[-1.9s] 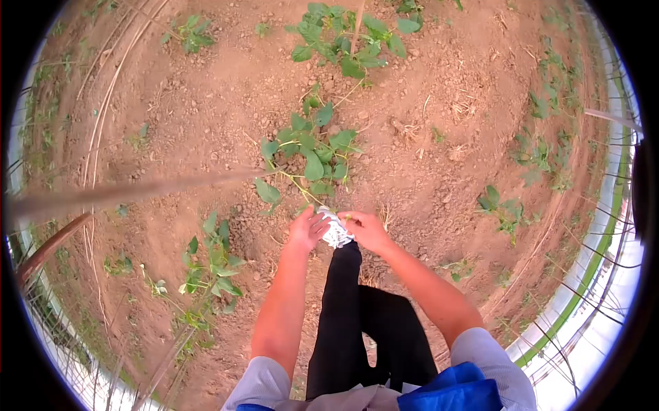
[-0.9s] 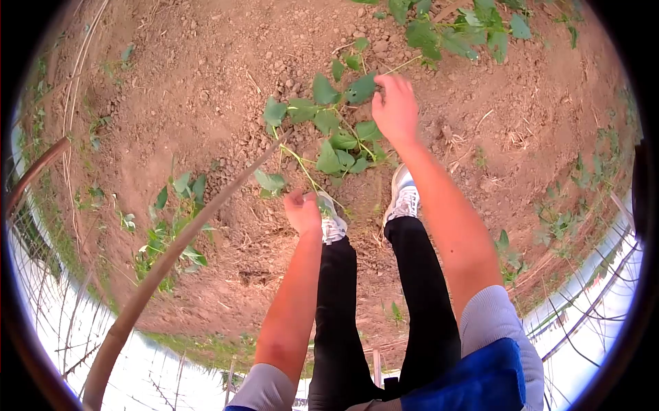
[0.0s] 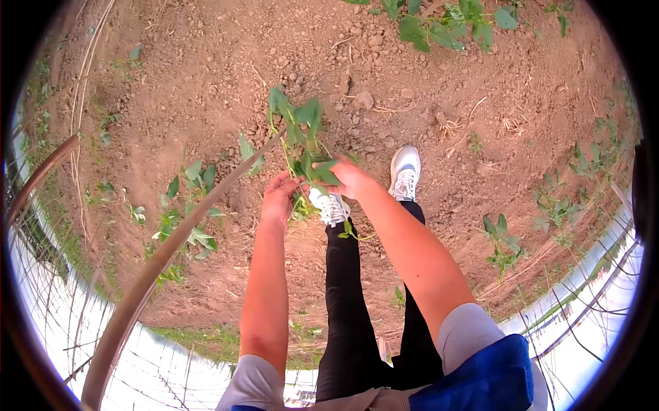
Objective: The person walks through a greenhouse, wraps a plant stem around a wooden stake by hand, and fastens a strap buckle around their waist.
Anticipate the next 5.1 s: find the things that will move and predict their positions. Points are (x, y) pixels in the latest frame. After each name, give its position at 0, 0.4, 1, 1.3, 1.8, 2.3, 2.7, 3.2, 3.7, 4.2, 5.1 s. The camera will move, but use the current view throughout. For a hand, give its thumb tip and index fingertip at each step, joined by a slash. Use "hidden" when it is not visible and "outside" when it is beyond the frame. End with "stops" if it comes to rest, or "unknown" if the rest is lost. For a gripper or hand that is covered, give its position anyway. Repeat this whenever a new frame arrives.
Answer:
leafy green bean vine: (301, 144) (295, 133) (298, 124) (299, 126) (291, 128) (267, 118) (261, 117) (258, 130) (247, 127) (256, 132) (219, 184)
left hand: (296, 180)/(293, 171) (280, 176)/(276, 163) (285, 155)/(290, 153) (275, 143)/(282, 137) (272, 139)/(280, 133) (279, 148)/(282, 142) (242, 131)/(243, 125) (238, 130)/(237, 124) (222, 142)/(226, 141) (228, 136)/(230, 127) (209, 180)/(208, 170)
right hand: (316, 165)/(320, 160) (314, 118)/(313, 122) (344, 83)/(344, 84) (344, 138)/(340, 98) (304, 140)/(314, 117) (269, 130)/(278, 117) (251, 116)/(264, 115) (263, 129)/(253, 110) (236, 120)/(246, 95) (238, 132)/(240, 105) (187, 167)/(201, 154)

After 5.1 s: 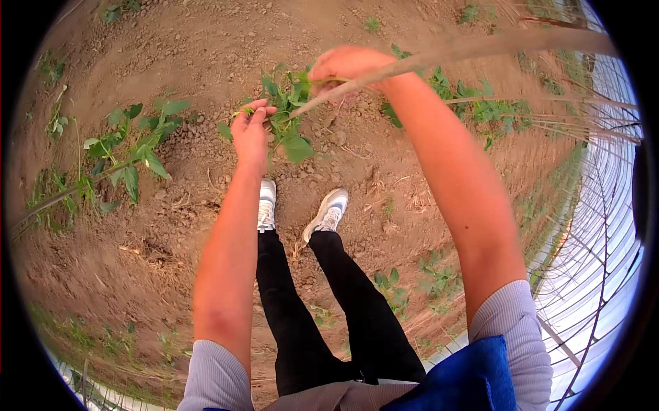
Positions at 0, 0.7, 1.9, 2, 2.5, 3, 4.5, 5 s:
leafy green bean vine: (286, 111) (259, 113) (277, 104) (277, 103) (285, 100) (293, 92) hidden hidden
left hand: (261, 106)/(264, 99) (285, 124)/(289, 101) (299, 148)/(305, 125) (304, 149)/(310, 125) (308, 147)/(320, 120) (307, 120)/(316, 102) (419, 344)/(414, 352) (542, 217)/(542, 223)
right hand: (314, 78)/(310, 81) (294, 97)/(289, 117) (299, 174)/(291, 164) (299, 176)/(294, 166) (308, 164)/(302, 151) (367, 116)/(371, 113) (451, 363)/(452, 364) (516, 298)/(515, 296)

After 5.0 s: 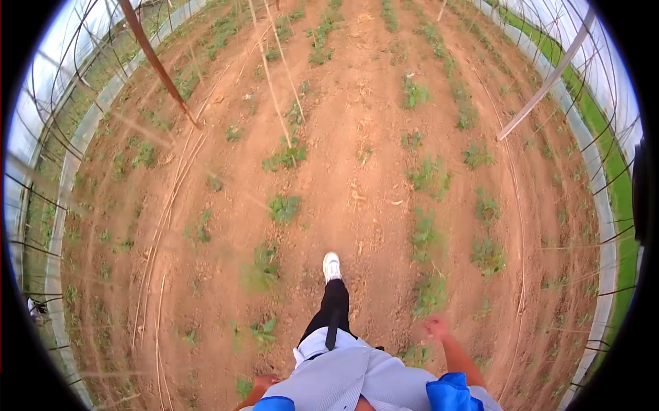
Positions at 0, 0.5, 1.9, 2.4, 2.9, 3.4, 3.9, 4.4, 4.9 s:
left hand: (277, 368)/(279, 371) (301, 110)/(303, 109) outside outside outside outside outside outside outside
right hand: (426, 324)/(425, 321) (431, 225)/(430, 227) outside outside outside outside outside stops

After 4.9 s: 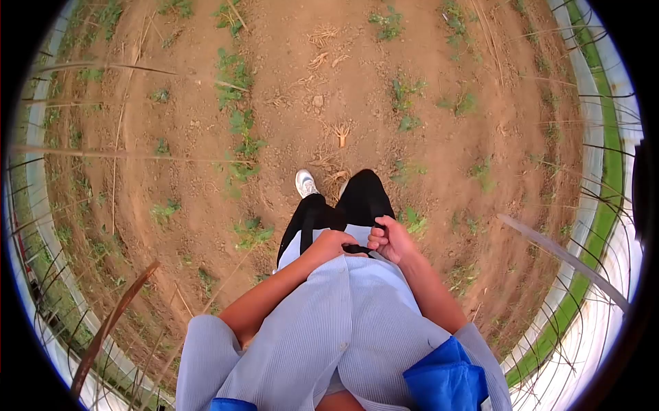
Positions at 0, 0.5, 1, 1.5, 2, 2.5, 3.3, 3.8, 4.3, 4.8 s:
left hand: (364, 259)/(354, 248) (358, 69)/(354, 62) outside outside outside outside outside stops
right hand: (378, 217)/(383, 224) (373, 45)/(372, 43) outside outside outside outside outside outside outside outside

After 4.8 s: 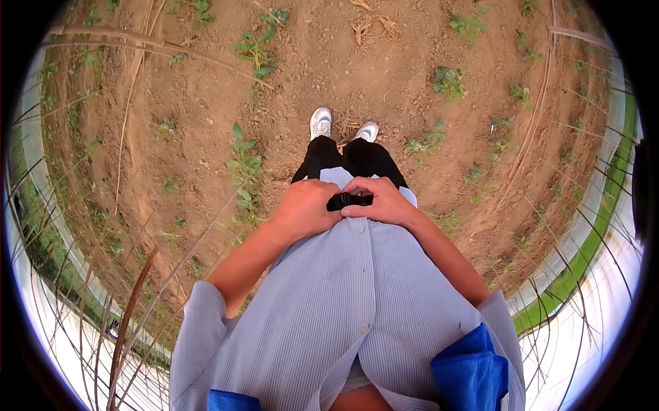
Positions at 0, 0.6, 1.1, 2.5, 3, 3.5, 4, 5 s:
left hand: (342, 213)/(336, 197) (322, 221)/(314, 201) (339, 202)/(343, 183) (340, 208)/(335, 195) (344, 205)/(335, 190) (346, 212)/(339, 197) (328, 213)/(326, 205) (321, 220)/(319, 200)
right hand: (346, 213)/(347, 195) (349, 204)/(354, 192) (352, 193)/(351, 182) (343, 205)/(342, 197) (344, 199)/(341, 192) (348, 197)/(348, 194) (343, 200)/(343, 199) (334, 206)/(342, 203)

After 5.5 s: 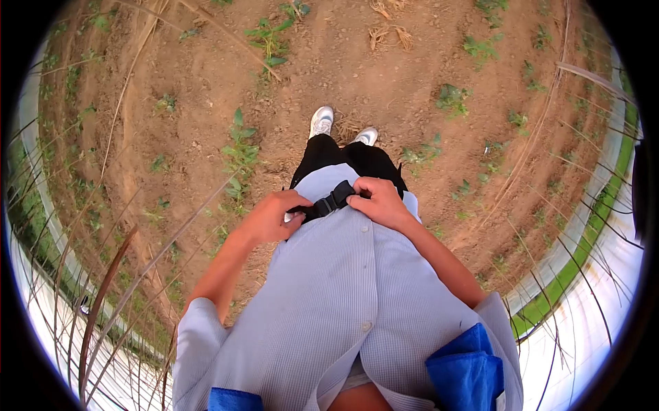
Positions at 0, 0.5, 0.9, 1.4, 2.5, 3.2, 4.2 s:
left hand: (299, 219)/(309, 207) (292, 230)/(295, 224) (322, 212)/(319, 196) (323, 212)/(325, 199) (318, 211)/(320, 210) (318, 216)/(320, 214) (318, 213)/(314, 206)

